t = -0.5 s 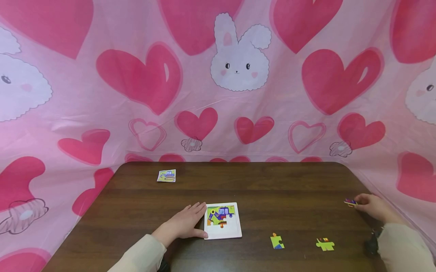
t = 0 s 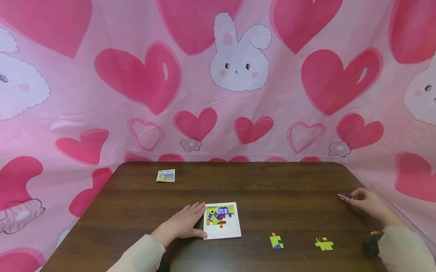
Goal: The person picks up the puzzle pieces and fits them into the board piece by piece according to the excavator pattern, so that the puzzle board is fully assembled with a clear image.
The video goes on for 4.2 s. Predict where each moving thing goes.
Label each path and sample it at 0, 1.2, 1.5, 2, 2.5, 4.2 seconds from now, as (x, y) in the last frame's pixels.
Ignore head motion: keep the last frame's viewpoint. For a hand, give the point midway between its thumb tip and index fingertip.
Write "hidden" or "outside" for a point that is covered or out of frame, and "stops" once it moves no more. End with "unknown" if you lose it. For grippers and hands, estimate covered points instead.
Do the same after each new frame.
purple puzzle piece: (345, 196) (261, 183) (244, 198) (232, 216) stops
right hand: (353, 201) (269, 189) (250, 204) (235, 220) (229, 225) (251, 226)

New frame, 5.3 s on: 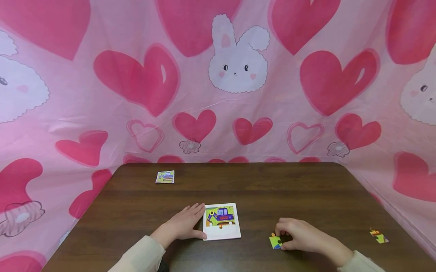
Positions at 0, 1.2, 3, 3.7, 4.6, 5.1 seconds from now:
green puzzle piece with blue corner: (275, 242) (229, 221) (210, 231) stops
right hand: (280, 247) (233, 225) (215, 237) (245, 222) (299, 229) (325, 245)

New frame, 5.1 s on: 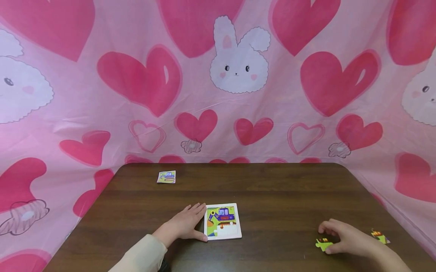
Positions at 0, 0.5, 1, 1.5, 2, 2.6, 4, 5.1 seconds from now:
lime green puzzle piece with side tab: (324, 245) (325, 245) (321, 241) (298, 227) (265, 216) (234, 223) (222, 231) (223, 231)
right hand: (325, 245) (330, 249) (326, 246) (303, 233) (269, 221) (235, 227) (222, 236) (246, 214)

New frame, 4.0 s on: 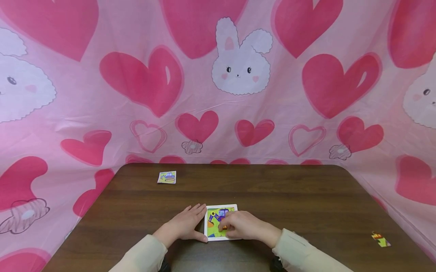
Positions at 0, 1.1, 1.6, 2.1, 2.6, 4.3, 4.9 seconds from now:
green puzzle piece with orange track pattern: (381, 240) (381, 240) (381, 240) (381, 240) (381, 240) hidden (335, 197)
right hand: (222, 237) (246, 215) (284, 204) (333, 204) (376, 226) unknown

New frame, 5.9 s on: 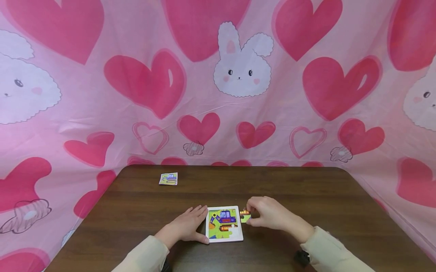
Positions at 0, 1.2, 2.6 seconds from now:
green puzzle piece with orange track pattern: (245, 216) (234, 231) (234, 232)
right hand: (249, 221) (235, 237) (229, 237)

